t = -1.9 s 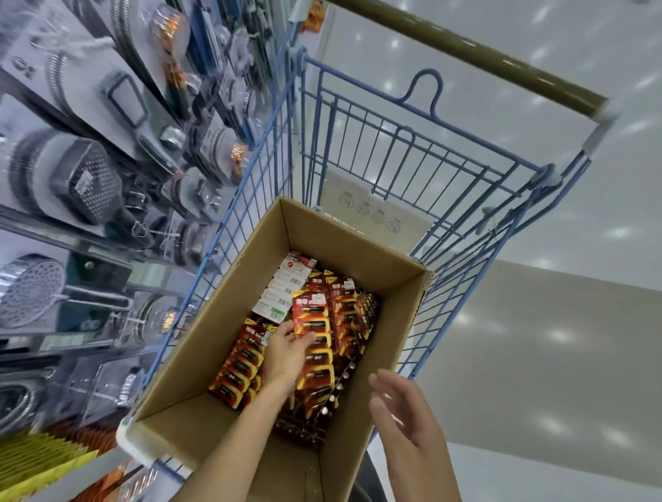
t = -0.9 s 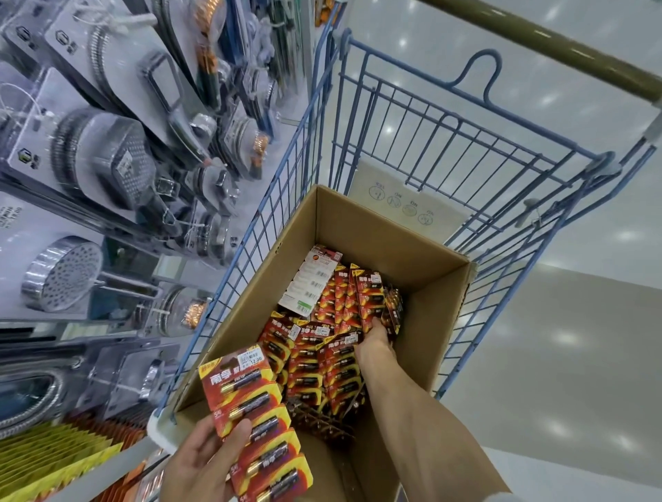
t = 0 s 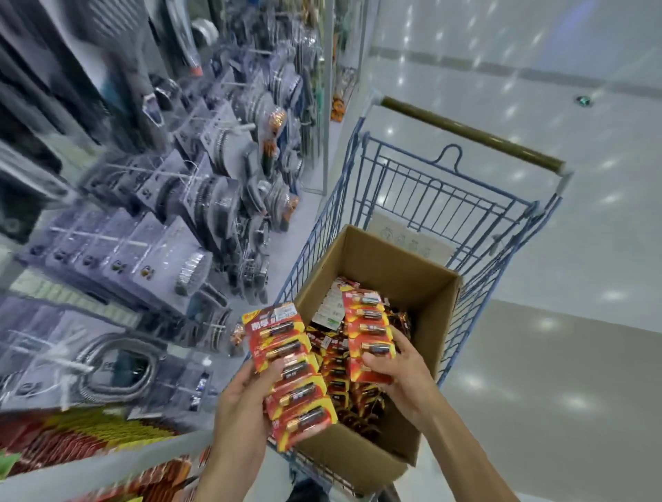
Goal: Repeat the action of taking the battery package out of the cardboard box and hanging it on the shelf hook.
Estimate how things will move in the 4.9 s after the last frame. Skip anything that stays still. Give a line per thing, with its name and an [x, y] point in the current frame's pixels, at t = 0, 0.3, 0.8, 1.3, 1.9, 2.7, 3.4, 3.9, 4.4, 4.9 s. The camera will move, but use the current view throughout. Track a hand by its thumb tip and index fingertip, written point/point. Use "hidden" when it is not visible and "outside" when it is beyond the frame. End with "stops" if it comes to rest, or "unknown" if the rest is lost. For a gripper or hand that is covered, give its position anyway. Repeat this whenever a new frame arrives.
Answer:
red and yellow battery pack: [290, 375] [231, 476] hidden hidden hidden hidden hidden hidden hidden hidden
red and yellow battery pack: [368, 335] [350, 405] outside hidden hidden hidden hidden hidden hidden hidden
left hand: [284, 366]/[280, 352] [217, 431]/[236, 414] unknown
right hand: [357, 361]/[372, 328] [350, 452]/[353, 375] outside unknown

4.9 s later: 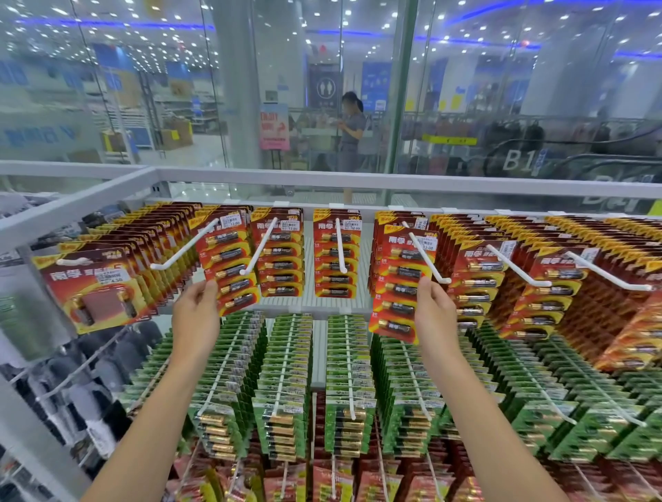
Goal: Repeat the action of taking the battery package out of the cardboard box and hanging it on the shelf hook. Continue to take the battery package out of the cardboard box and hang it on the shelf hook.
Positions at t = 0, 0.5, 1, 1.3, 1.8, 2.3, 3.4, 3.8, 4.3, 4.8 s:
red and yellow battery pack: [402, 287] [398, 268] [394, 258] stops
left hand: [210, 278]/[218, 279] [207, 317]/[214, 310] [295, 388]/[314, 382] [435, 461]/[454, 465] outside outside outside outside outside outside
right hand: [425, 278]/[403, 284] [416, 273]/[404, 279] [454, 376]/[450, 363] outside outside unknown

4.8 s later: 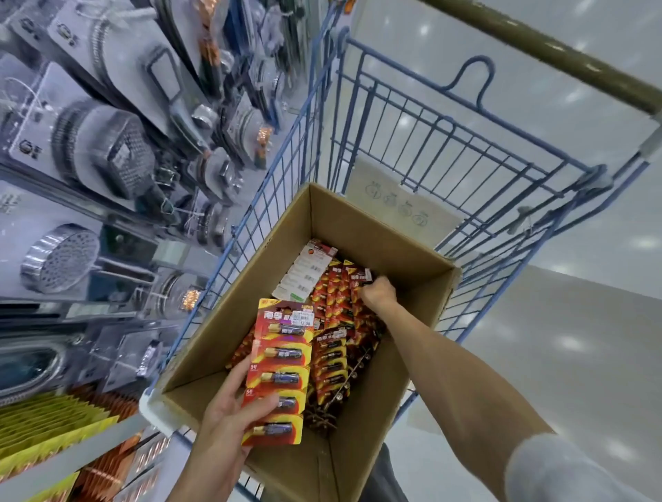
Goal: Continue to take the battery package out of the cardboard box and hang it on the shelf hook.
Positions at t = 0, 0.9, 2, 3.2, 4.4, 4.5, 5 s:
red and yellow battery pack: [278, 373] [257, 392] hidden hidden hidden hidden hidden
red and yellow battery pack: [362, 300] [326, 302] hidden hidden hidden hidden hidden
left hand: [291, 399]/[268, 352] [263, 411]/[239, 376] unknown
right hand: [362, 288]/[370, 287] [323, 296]/[323, 288] unknown

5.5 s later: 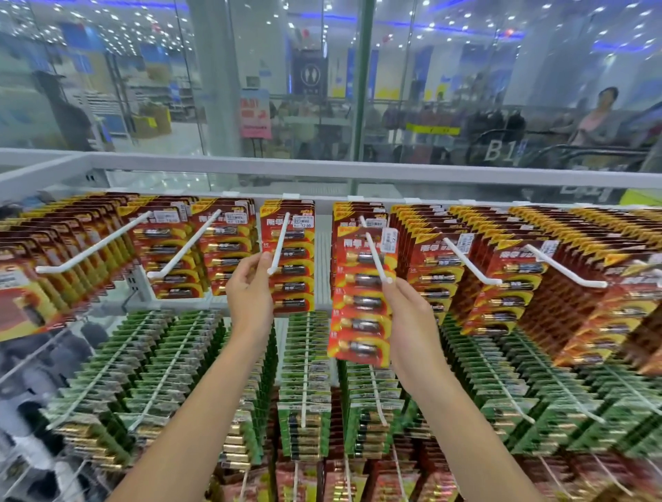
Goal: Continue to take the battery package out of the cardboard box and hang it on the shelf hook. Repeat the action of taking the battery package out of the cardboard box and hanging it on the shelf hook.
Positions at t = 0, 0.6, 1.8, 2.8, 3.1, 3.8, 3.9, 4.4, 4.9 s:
red and yellow battery pack: [363, 296] [356, 266] hidden hidden hidden hidden hidden hidden hidden
left hand: [266, 253]/[272, 253] [251, 268]/[260, 267] outside outside outside outside outside outside outside
right hand: [384, 276]/[363, 278] [376, 279]/[374, 276] outside outside outside outside outside outside outside

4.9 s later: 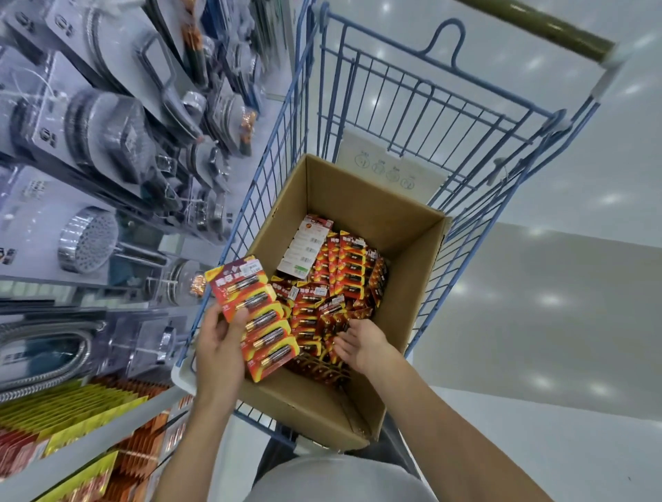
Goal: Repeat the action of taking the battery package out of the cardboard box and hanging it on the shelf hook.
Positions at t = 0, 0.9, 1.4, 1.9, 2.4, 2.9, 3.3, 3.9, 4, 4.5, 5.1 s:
red and yellow battery pack: [253, 319] [242, 365] [208, 369] outside hidden hidden hidden hidden hidden hidden hidden
red and yellow battery pack: [336, 323] [341, 318] [324, 331] [260, 486] hidden hidden hidden hidden hidden hidden hidden
left hand: [243, 307]/[242, 296] [227, 354]/[227, 337] [188, 354]/[195, 326] outside unknown
right hand: [349, 326]/[350, 330] [348, 301]/[342, 327] [312, 320]/[338, 312] [266, 497]/[265, 453] unknown

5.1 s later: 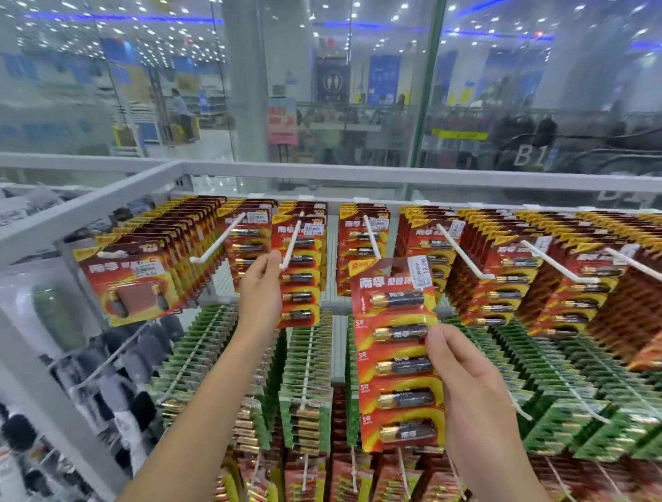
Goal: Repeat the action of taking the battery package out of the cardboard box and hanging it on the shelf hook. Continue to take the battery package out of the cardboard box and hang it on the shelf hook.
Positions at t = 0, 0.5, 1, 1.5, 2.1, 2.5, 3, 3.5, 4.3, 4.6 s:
red and yellow battery pack: [298, 272] [304, 260] [304, 257] [298, 251] hidden hidden hidden hidden hidden hidden
red and yellow battery pack: [398, 354] [382, 339] [366, 267] [358, 254] hidden hidden hidden hidden hidden hidden
left hand: [277, 249]/[294, 254] [281, 247]/[295, 250] [282, 250]/[291, 252] [264, 308]/[274, 297] [493, 455]/[512, 453] outside outside outside outside outside
right hand: [432, 325]/[405, 316] [410, 311]/[381, 321] [388, 257]/[371, 264] [397, 317]/[395, 311] outside outside unknown

